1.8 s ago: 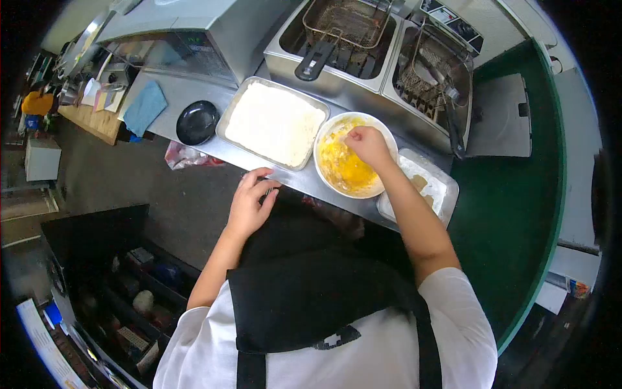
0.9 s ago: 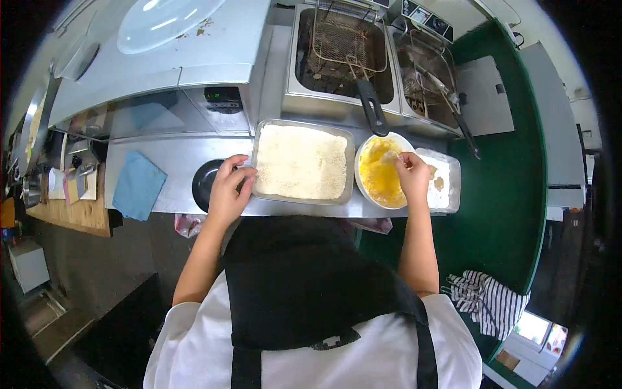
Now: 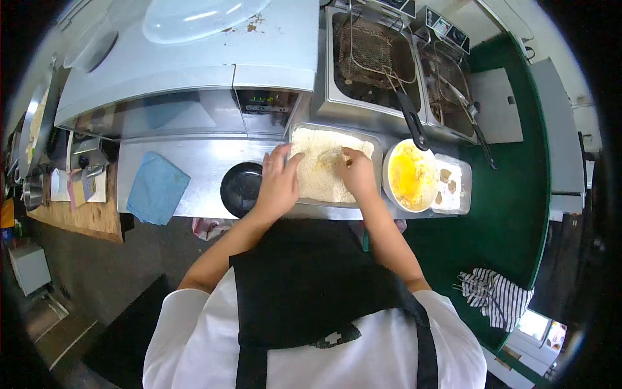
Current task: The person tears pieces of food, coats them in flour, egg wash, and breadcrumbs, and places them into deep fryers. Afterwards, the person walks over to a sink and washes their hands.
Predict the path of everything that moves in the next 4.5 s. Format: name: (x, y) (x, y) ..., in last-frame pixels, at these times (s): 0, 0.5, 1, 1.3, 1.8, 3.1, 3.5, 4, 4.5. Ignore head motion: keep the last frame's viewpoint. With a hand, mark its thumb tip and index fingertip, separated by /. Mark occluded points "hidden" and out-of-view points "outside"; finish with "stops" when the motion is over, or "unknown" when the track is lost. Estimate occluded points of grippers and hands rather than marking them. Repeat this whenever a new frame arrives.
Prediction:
small breaded food piece: (331, 158) (332, 159) (321, 161) hidden hidden hidden (307, 168) (328, 159) hidden
right hand: (336, 162)/(343, 151) (340, 168)/(348, 155) (322, 165)/(320, 157) (323, 168)/(324, 157) (336, 174)/(341, 155) (326, 160)/(320, 151) (313, 174)/(309, 162) (323, 170)/(330, 159) (320, 177)/(324, 162)

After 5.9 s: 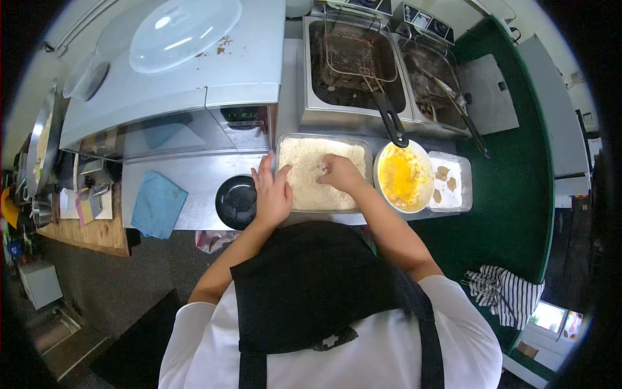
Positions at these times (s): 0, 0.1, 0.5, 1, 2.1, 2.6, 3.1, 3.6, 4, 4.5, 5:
small breaded food piece: (322, 169) (321, 168) (329, 162) (425, 114) (333, 50) stops
left hand: (284, 185)/(289, 167) (284, 185)/(288, 167) (288, 185)/(293, 167) (287, 184)/(292, 167) (291, 182)/(292, 165) (337, 181)/(341, 165) (397, 206)/(402, 193) (400, 210)/(405, 200) (394, 209)/(400, 198) stops
right hand: (318, 182)/(324, 169) (318, 178)/(323, 169) (331, 168)/(333, 160) (436, 105)/(433, 99) (364, 162)/(368, 155) (434, 178)/(437, 170) (453, 187)/(453, 181) (456, 185)/(456, 182) (456, 188)/(455, 186) (454, 188)/(454, 186) (435, 187)/(432, 179)

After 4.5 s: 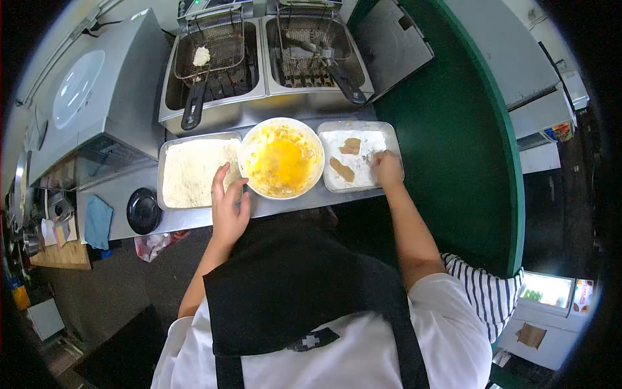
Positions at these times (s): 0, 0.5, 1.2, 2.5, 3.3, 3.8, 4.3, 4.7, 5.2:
small torn food piece: (374, 159) (372, 157) (370, 155) hidden (366, 155) (372, 167) (373, 159) (334, 150) (274, 151)
left hand: (244, 194)/(245, 181) (244, 195)/(246, 183) (246, 194)/(248, 184) (236, 195)/(239, 185) (235, 193)/(237, 185) (233, 191)/(236, 183) (222, 190)/(225, 181) (209, 192)/(212, 183) (198, 197)/(201, 187)
right hand: (374, 162)/(375, 160) (336, 164)/(334, 156) (370, 160)/(368, 148) (365, 184)/(371, 173) (363, 161)/(366, 150) (365, 168)/(372, 159) (373, 161)/(378, 153) (338, 156)/(337, 144) (275, 157)/(275, 155)

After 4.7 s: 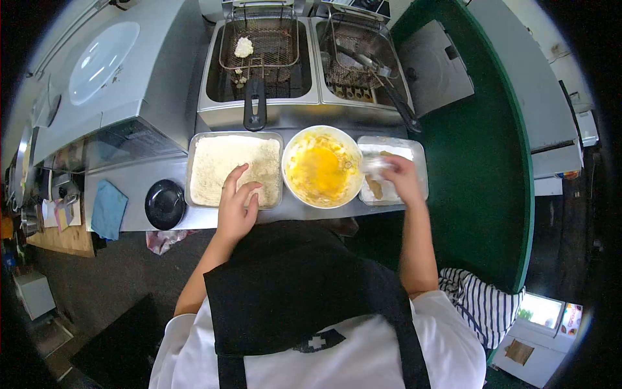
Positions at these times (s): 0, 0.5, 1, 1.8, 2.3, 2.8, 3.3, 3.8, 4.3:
small torn food piece: (374, 165) (313, 157) (318, 154) (317, 154) (312, 160) (346, 140) (346, 152) (232, 172) (225, 173)
left hand: (253, 196)/(258, 187) (241, 200)/(246, 190) (239, 200)/(243, 191) (237, 200)/(240, 190) (235, 199)/(237, 189) (222, 197)/(225, 187) (197, 196)/(199, 186) (176, 199)/(177, 189) (169, 202)/(171, 192)
right hand: (379, 172)/(379, 160) (316, 164)/(315, 162) (322, 155)/(323, 150) (319, 158)/(320, 147) (310, 167)/(313, 154) (338, 149)/(345, 134) (350, 154)/(351, 148) (228, 179)/(221, 172) (241, 186)/(245, 166)

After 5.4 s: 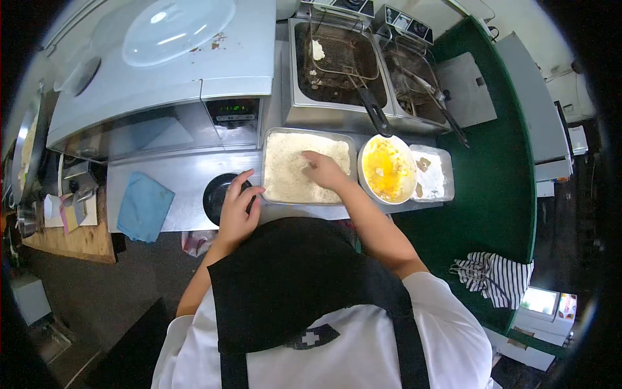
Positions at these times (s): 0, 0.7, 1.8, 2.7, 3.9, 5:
small torn food piece: (308, 163) (303, 161) (309, 161) (305, 161) (311, 167) (352, 46)
right hand: (304, 172)/(303, 162) (306, 169)/(301, 156) (310, 164)/(308, 161) (305, 163)/(302, 159) (316, 167)/(317, 161) (360, 46)/(361, 40)

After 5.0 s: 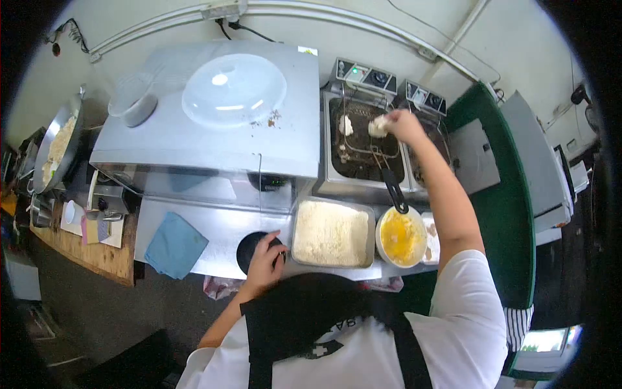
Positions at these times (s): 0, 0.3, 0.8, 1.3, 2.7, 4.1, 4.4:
small torn food piece: (378, 126) (357, 135) stops
left hand: (279, 257)/(285, 248) (275, 262)/(279, 252) (341, 252)/(346, 246) (399, 238)/(400, 236) (327, 235)/(325, 226) (330, 245)/(330, 237) (330, 244)/(330, 237)
right hand: (385, 127)/(386, 121) (367, 127)/(369, 119) (449, 217)/(447, 211) (466, 255)/(466, 252) (438, 249)/(437, 245) (445, 232)/(444, 222) (437, 251)/(435, 242)

